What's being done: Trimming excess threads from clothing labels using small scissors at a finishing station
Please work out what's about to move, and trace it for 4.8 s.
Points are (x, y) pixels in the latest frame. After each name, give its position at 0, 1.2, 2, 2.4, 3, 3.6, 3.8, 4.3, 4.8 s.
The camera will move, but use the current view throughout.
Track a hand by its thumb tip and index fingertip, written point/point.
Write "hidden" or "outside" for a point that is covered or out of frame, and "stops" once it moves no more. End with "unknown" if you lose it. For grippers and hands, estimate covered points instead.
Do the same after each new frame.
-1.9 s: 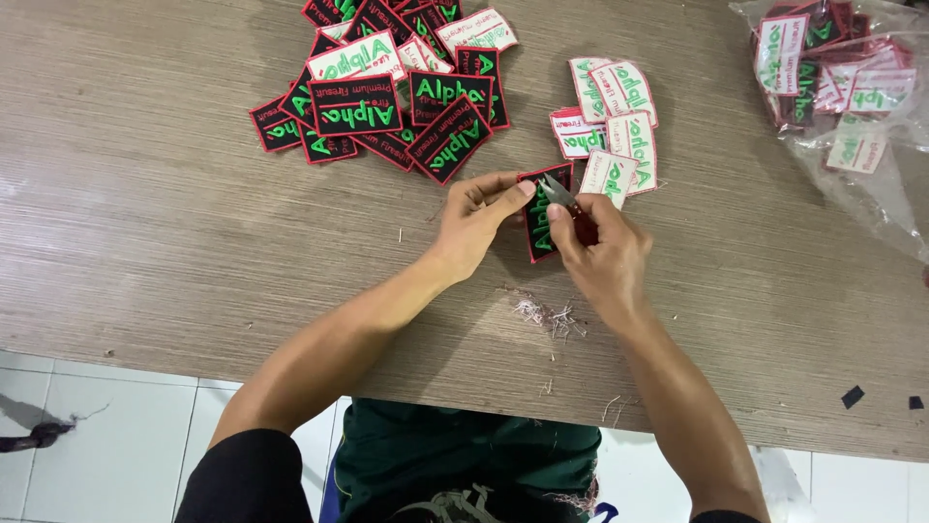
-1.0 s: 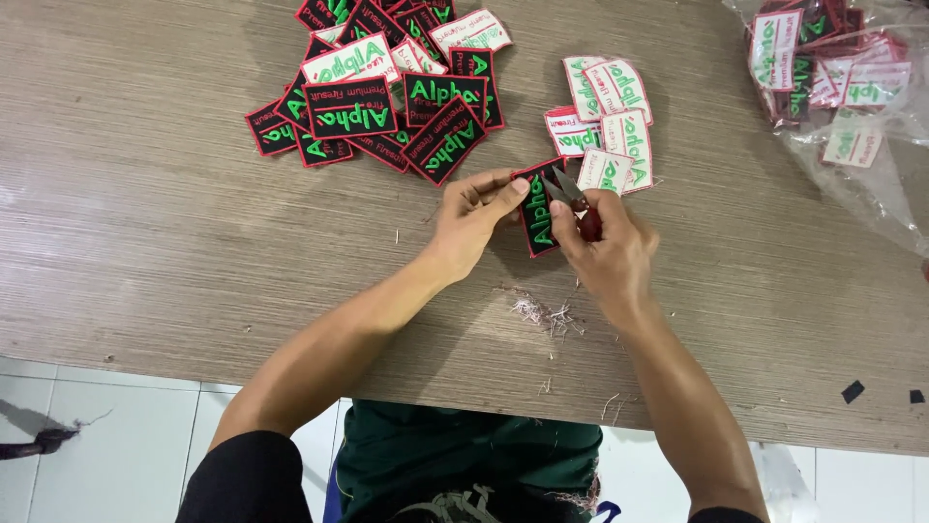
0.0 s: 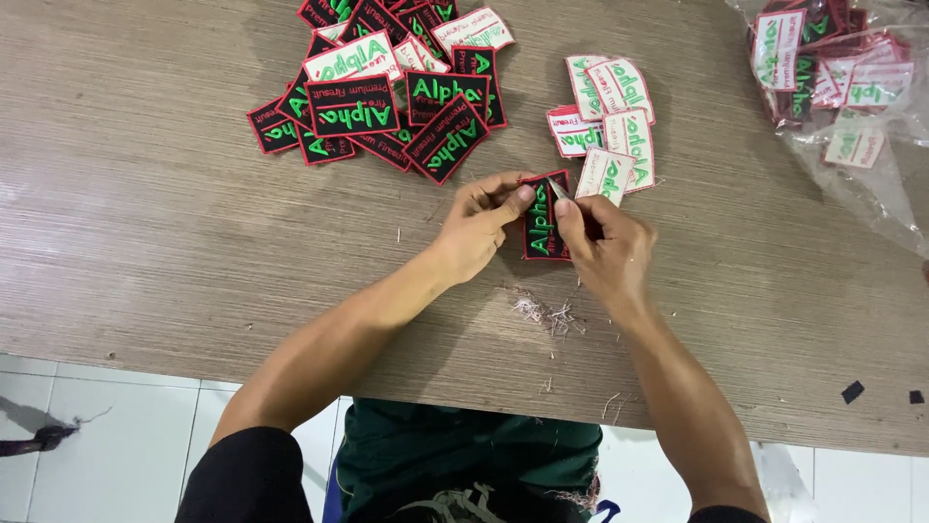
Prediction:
black Alpha patch with red border and white back: (546, 216) (575, 171) (539, 183) (546, 228) (536, 231) (549, 172) (549, 170) (550, 169) (542, 162)
red-handled thread snips: (575, 208) (602, 207) (597, 192) (582, 210) (581, 224) (582, 217) (579, 219) (580, 224) (561, 261)
right hand: (563, 200)/(566, 222) (575, 181)/(576, 190) (610, 180)/(578, 191) (564, 204)/(583, 200) (555, 217)/(565, 232) (570, 218)/(590, 208) (567, 219)/(587, 212) (564, 219)/(585, 218) (533, 264)/(555, 228)

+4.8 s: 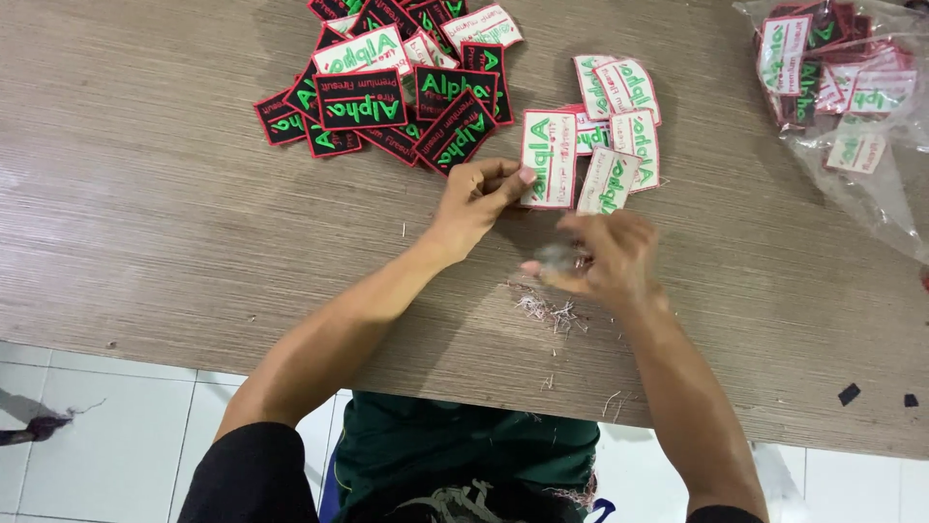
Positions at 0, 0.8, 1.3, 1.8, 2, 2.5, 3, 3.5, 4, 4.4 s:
black Alpha patch with red border and white back: (549, 160) (551, 211) (579, 193) (562, 203) (563, 204) (557, 210) (519, 185) (538, 222) (546, 232) (545, 227)
red-handled thread snips: (566, 259) (618, 205) (648, 199) (626, 200) (623, 194) (625, 199) (616, 202) (610, 215) (586, 219) (607, 222)
left hand: (537, 171)/(538, 175) (547, 198)/(543, 177) (524, 178)/(527, 174) (547, 207)/(540, 179) (560, 212)/(554, 190) (548, 210)/(546, 189) (530, 201)/(527, 164) (568, 212)/(555, 209) (562, 200)/(555, 206) (553, 197)/(550, 192)
right hand: (538, 261)/(560, 225) (568, 193)/(573, 205) (620, 173)/(618, 195) (592, 193)/(591, 192) (586, 182)/(596, 184) (582, 188)/(588, 189) (607, 183)/(585, 198) (602, 188)/(582, 196) (570, 199)/(553, 222) (594, 199)/(573, 225)

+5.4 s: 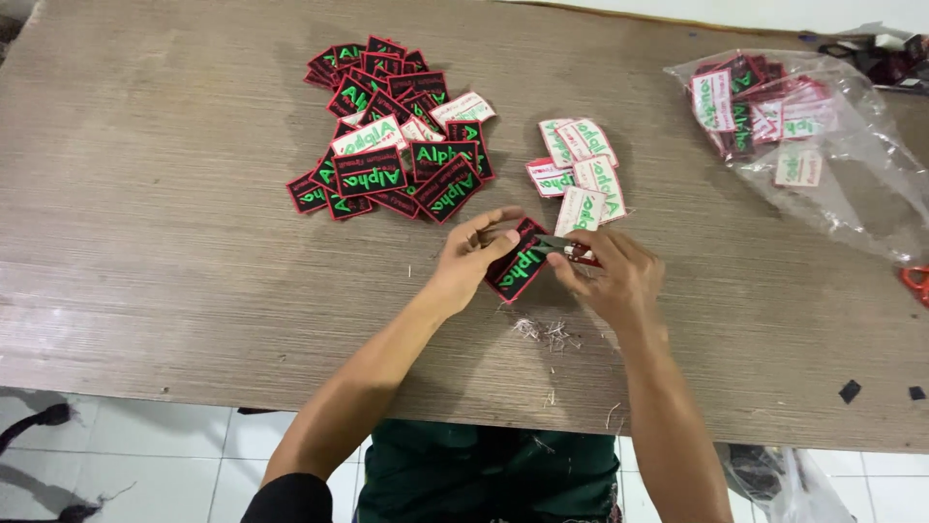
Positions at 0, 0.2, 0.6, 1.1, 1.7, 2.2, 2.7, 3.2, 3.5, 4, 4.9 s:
black Alpha patch with red border and white back: (517, 260) (514, 262) (516, 266) (504, 244) (499, 237) (501, 240) (505, 243) (504, 245) (502, 240) (502, 241) (508, 247)
red-handled thread snips: (570, 250) (567, 252) (590, 246) (575, 246) (566, 243) (570, 242) (570, 245) (569, 248) (578, 250) (571, 262) (575, 250)
left hand: (520, 234)/(521, 207) (522, 239)/(524, 212) (520, 240)/(520, 214) (533, 240)/(519, 235) (530, 243)/(497, 246) (545, 238)/(509, 246) (529, 249)/(509, 256) (537, 248)/(527, 256) (517, 247)/(512, 252) (524, 243)/(507, 247) (531, 254)/(525, 255)
right hand: (550, 254)/(572, 242) (546, 257)/(564, 246) (573, 250)/(573, 247) (539, 234)/(542, 251) (549, 243)/(573, 237) (552, 244)/(576, 243) (552, 246)/(576, 244) (557, 250)/(571, 250) (562, 254)/(579, 251) (549, 263)/(576, 257) (555, 249)/(584, 250)

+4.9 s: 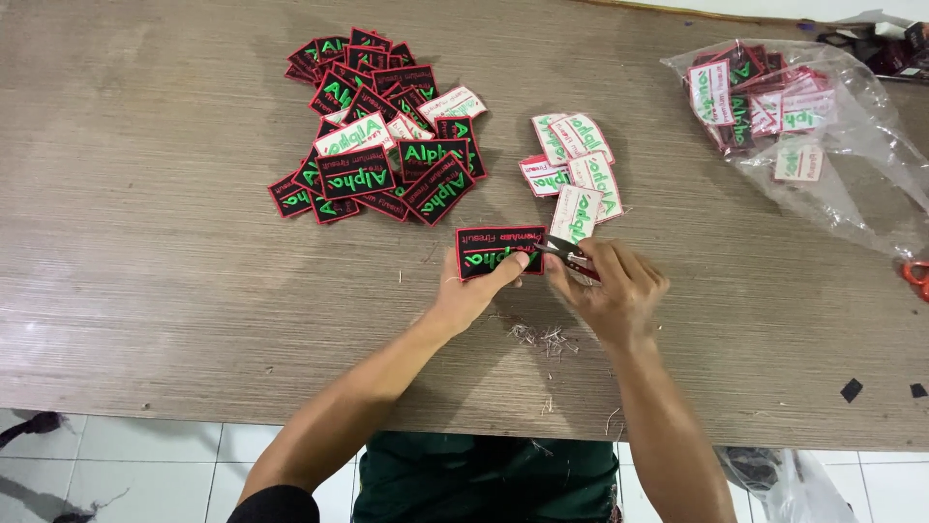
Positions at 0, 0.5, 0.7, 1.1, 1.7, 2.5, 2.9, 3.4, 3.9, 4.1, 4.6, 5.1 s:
black Alpha patch with red border and white back: (501, 251) (498, 245) (501, 247) (503, 247) (522, 260) (518, 236) (515, 235) (516, 240) (514, 248) (514, 247) (516, 252) (514, 256)
left hand: (525, 258)/(519, 259) (523, 248)/(520, 248) (527, 252)/(523, 251) (526, 249)/(526, 250) (520, 242)/(514, 268) (505, 236)/(503, 236) (508, 236)/(505, 234) (519, 243)/(515, 232) (522, 247)/(522, 225) (520, 244)/(515, 224) (510, 231)/(511, 229) (485, 216)/(497, 215)
right hand: (551, 254)/(581, 253) (553, 253)/(577, 254) (547, 256)/(572, 256) (554, 253)/(573, 259) (542, 256)/(544, 267) (560, 249)/(569, 237) (552, 246)/(566, 237) (548, 251)/(561, 247) (542, 260)/(559, 256) (541, 259)/(555, 255) (542, 252)/(544, 258) (540, 252)/(541, 266)

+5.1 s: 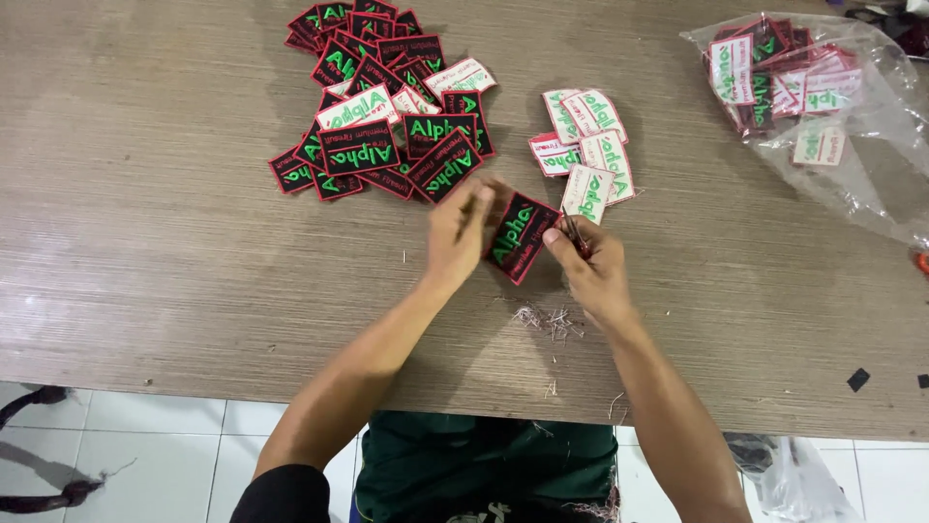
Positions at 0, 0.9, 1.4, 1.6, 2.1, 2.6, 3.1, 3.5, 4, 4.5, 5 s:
black Alpha patch with red border and white back: (521, 238) (544, 206) (526, 184) (527, 186) (531, 185) (528, 185) (532, 185) (534, 191) (536, 189) (547, 201) (536, 198)
red-handled thread snips: (576, 238) (593, 231) (558, 227) (558, 229) (562, 231) (560, 233) (560, 235) (562, 241) (565, 236) (574, 235) (587, 229)
left hand: (493, 196)/(505, 194) (530, 241)/(524, 245) (526, 220)/(526, 211) (532, 222)/(530, 214) (525, 225)/(525, 218) (527, 216)/(521, 235) (522, 218)/(520, 235) (523, 219)/(522, 230) (524, 224)/(519, 241) (521, 230)/(519, 242) (516, 227)/(519, 234)
right hand: (549, 234)/(549, 249) (577, 221)/(588, 214) (548, 229)/(565, 220) (543, 229)/(563, 222) (544, 229)/(563, 221) (545, 233)/(563, 234) (542, 234)/(564, 234) (546, 232)/(561, 240) (548, 232)/(562, 239) (536, 238)/(551, 235) (576, 223)/(571, 227)

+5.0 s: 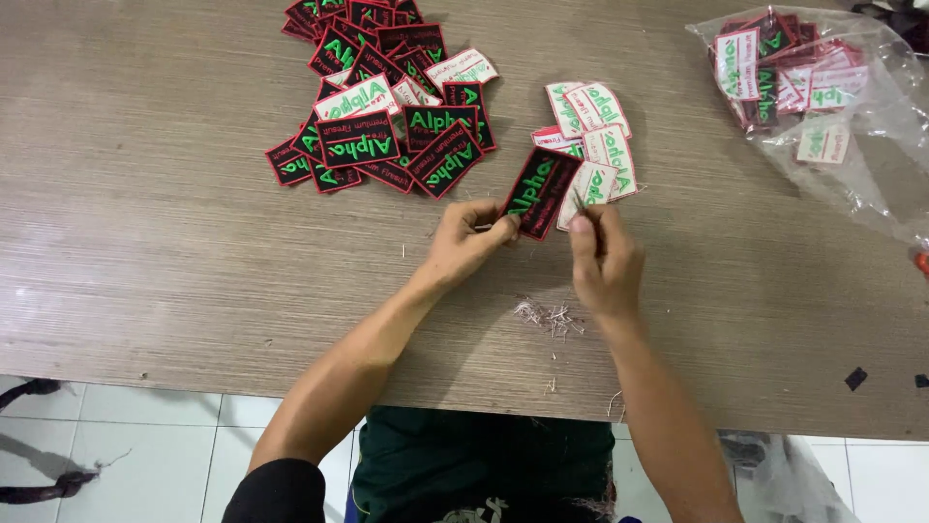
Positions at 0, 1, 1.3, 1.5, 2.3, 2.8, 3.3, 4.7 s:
black Alpha patch with red border and white back: (539, 193) (536, 192) (534, 193) (541, 201) (536, 195) (545, 205) (526, 216) (521, 221)
red-handled thread snips: (589, 225) (561, 224) (558, 224) (558, 236) (567, 237) (589, 221) (579, 227) (564, 223)
left hand: (518, 223)/(521, 229) (518, 217)/(521, 222) (516, 216)/(511, 231) (520, 227)/(518, 235) (529, 221)/(509, 244) (528, 230)/(514, 242) (519, 215)/(523, 222) (521, 212)/(528, 213)
right hand: (579, 219)/(573, 223) (548, 225)/(568, 221) (546, 227)/(566, 224) (542, 232)/(563, 227) (555, 235)/(570, 236) (568, 221)/(576, 218) (563, 221)/(576, 214) (547, 223)/(576, 219)

